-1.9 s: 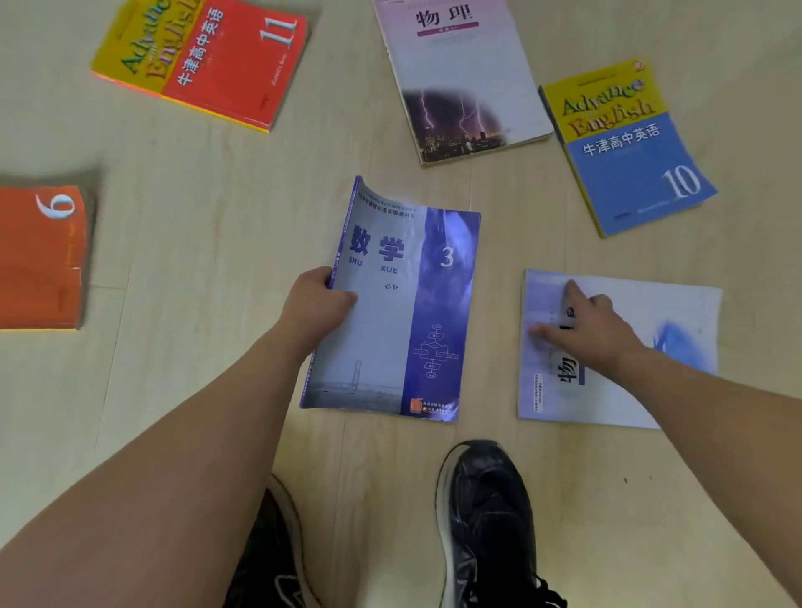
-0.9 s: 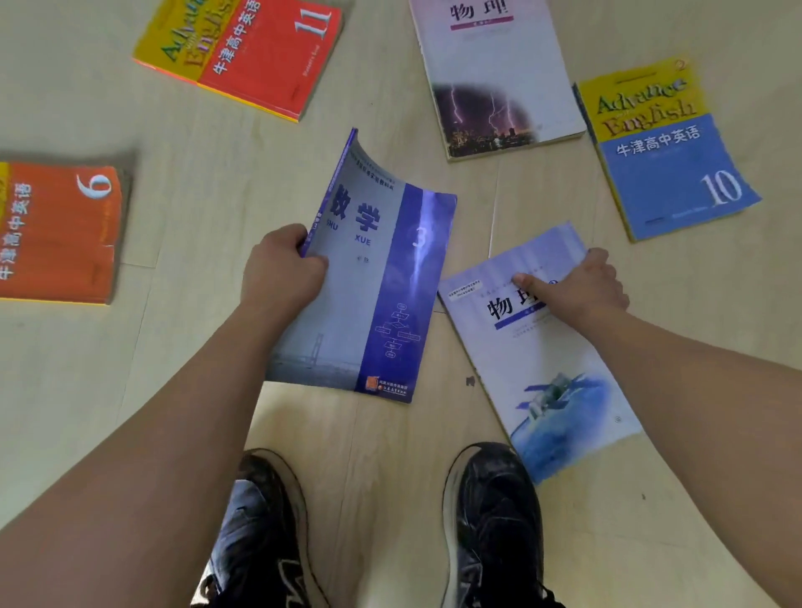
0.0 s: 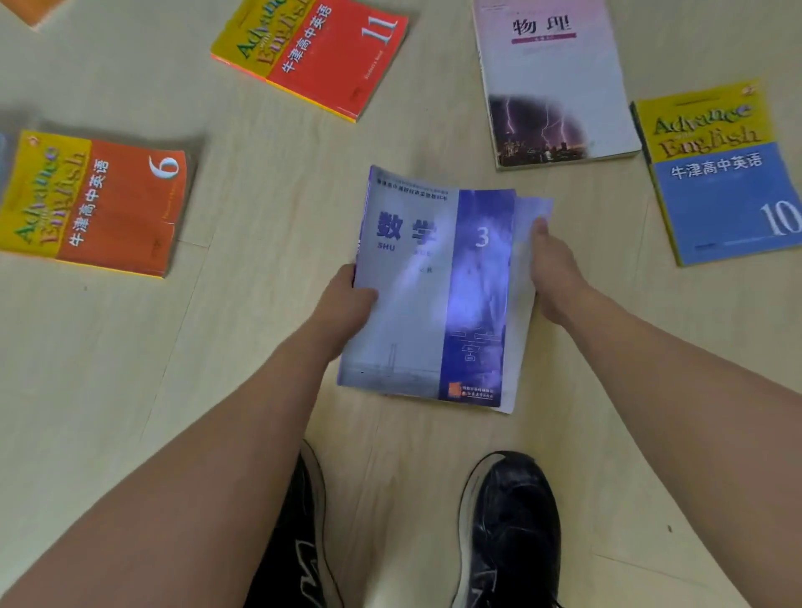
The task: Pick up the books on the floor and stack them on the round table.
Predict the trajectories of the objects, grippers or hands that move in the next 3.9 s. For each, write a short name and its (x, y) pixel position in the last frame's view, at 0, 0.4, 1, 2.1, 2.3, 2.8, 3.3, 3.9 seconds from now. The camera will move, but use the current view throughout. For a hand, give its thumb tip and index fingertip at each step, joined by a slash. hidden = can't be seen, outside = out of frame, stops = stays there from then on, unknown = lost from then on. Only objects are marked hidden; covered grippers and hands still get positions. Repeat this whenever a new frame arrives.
purple and grey math textbook 3: (429, 291) (413, 304) (162, 309) hidden hidden hidden hidden hidden
white and blue physics textbook: (521, 301) (413, 417) (242, 408) hidden hidden hidden hidden hidden
left hand: (378, 301)/(379, 284) (350, 272)/(350, 281) (44, 346)/(11, 304) unknown
right hand: (533, 220)/(513, 243) (456, 258)/(459, 247) (187, 278)/(185, 270) unknown

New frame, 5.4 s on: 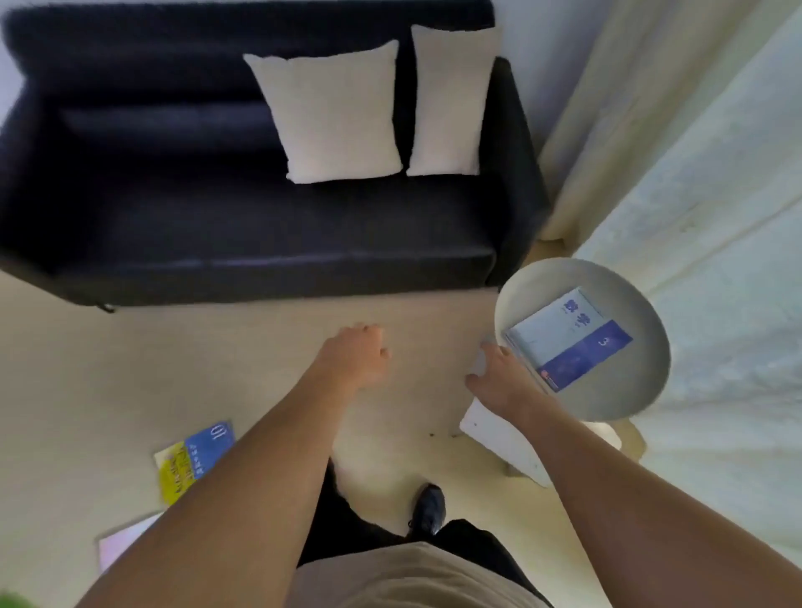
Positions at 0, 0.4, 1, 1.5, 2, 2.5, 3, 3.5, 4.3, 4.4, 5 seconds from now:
pink physics textbook with lightning cover: (129, 543) (129, 543) (129, 543) (129, 543) (129, 543) (147, 552) (148, 550) (149, 531) (154, 481) (161, 464) (218, 341)
yellow and blue English textbook 10: (195, 461) (195, 461) (195, 461) (195, 461) (195, 461) (200, 460) (194, 466) (194, 462) (212, 444) (218, 435) (280, 346)
left hand: (385, 345)/(375, 338) (217, 401)/(212, 392) (64, 472)/(70, 474) (64, 482)/(71, 482) (177, 523)/(190, 529) (181, 528)/(173, 569) (182, 527)/(164, 574) (184, 522)/(147, 563) (159, 503)/(148, 508) (157, 489)/(149, 489) (208, 352)/(211, 346)
right hand: (468, 375)/(479, 343) (286, 398)/(300, 362) (120, 428)/(130, 395) (105, 438)/(108, 419) (201, 470)/(199, 462) (199, 470)/(187, 446) (190, 475)/(187, 438) (187, 466)/(191, 434) (209, 429)/(214, 419) (217, 419)/(219, 411) (290, 331)/(288, 327)

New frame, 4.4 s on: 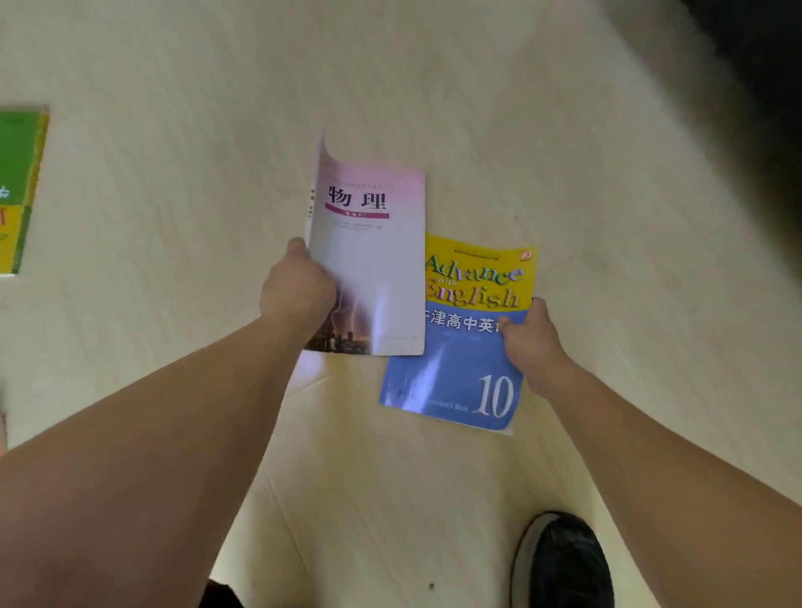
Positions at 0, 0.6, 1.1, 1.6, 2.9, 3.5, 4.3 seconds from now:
pink physics textbook with lightning cover: (366, 257) outside hidden hidden hidden hidden hidden
yellow and blue English textbook 10: (464, 332) outside hidden hidden hidden hidden hidden
left hand: (315, 285)/(307, 265) outside unknown
right hand: (502, 314)/(515, 304) outside unknown

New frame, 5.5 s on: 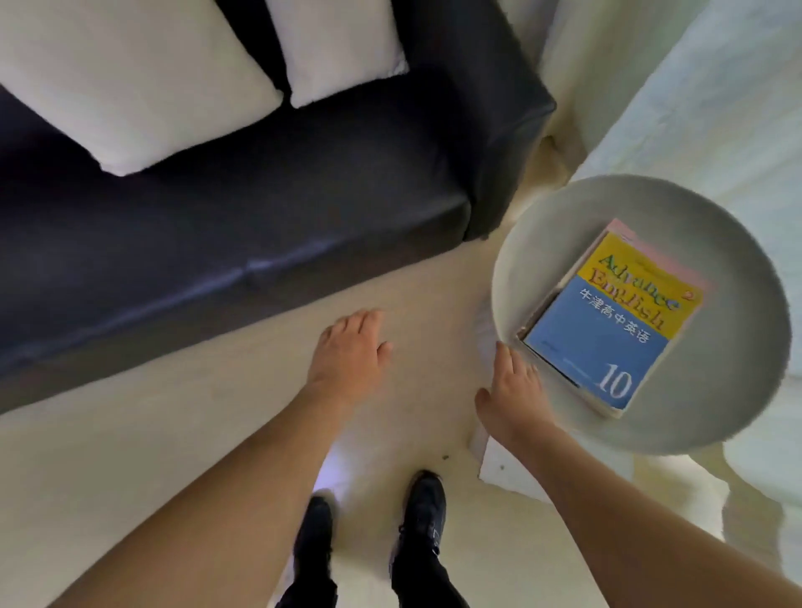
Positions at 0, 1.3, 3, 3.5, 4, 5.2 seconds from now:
left hand: (385, 342)/(376, 311) outside unknown
right hand: (487, 387)/(502, 337) outside unknown

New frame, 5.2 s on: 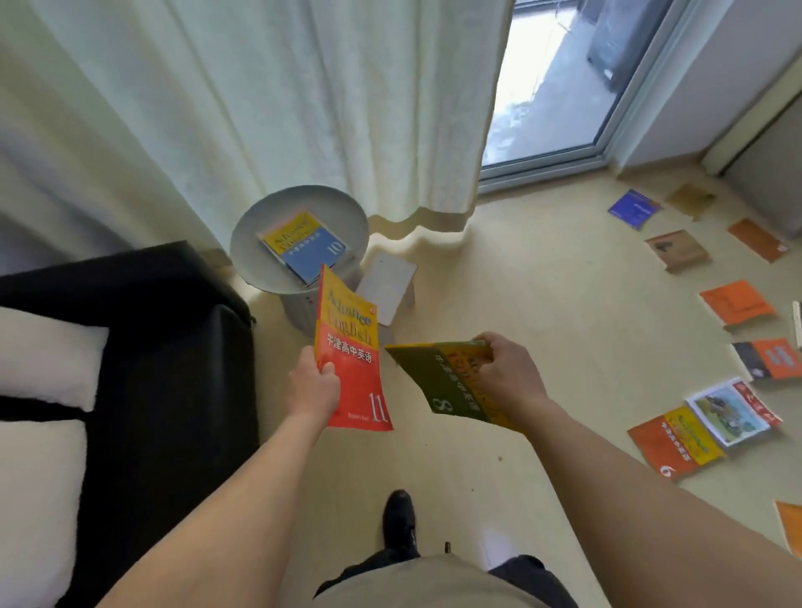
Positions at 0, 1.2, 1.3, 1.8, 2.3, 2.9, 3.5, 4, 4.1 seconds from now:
yellow and red English textbook 11: (351, 353) (285, 226) (294, 232) (297, 235) (275, 233) hidden hidden hidden hidden
yellow and dark green English textbook 8: (454, 380) (342, 227) (345, 233) (339, 244) (315, 236) (302, 250) stops
left hand: (326, 359)/(329, 361) (278, 241)/(274, 236) (289, 246)/(285, 243) (289, 255)/(285, 258) (298, 244)/(298, 234) (283, 252)/(282, 259) (327, 175)/(328, 183) (502, 204)/(496, 209) (551, 225)/(542, 229)
right hand: (485, 361)/(468, 345) (343, 204)/(339, 202) (344, 214)/(339, 208) (330, 218)/(326, 218) (305, 202)/(309, 194) (325, 232)/(328, 235) (360, 179)/(367, 183) (548, 240)/(562, 241) (599, 265)/(613, 267)

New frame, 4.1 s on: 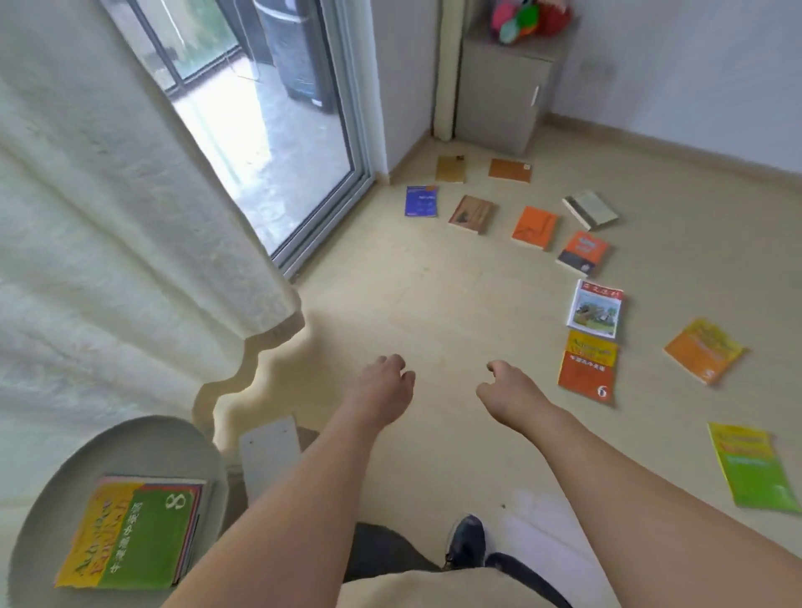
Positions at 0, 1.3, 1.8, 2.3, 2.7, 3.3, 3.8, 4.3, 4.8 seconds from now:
yellow and red-orange English textbook 6: (589, 366) (589, 366) (589, 366) (587, 367) (598, 367) (675, 299) (690, 359) (480, 540) (277, 606)
yellow and orange English textbook 5: (706, 350) (706, 350) (706, 350) (703, 347) (677, 344) (706, 300) (719, 286) (539, 428) (319, 485)
left hand: (408, 370)/(400, 367) (673, 281)/(652, 286) (603, 348)/(581, 346) (594, 357)/(560, 345) (589, 354)/(586, 356) (669, 279)/(655, 271) (672, 340)/(641, 335) (457, 557)/(435, 560) outside
right hand: (486, 386)/(491, 364) (749, 290)/(754, 289) (662, 343)/(678, 347) (664, 345)/(683, 351) (658, 357)/(660, 357) (731, 298)/(721, 298) (738, 282)/(718, 278) (524, 390)/(517, 391) (326, 451)/(320, 445)

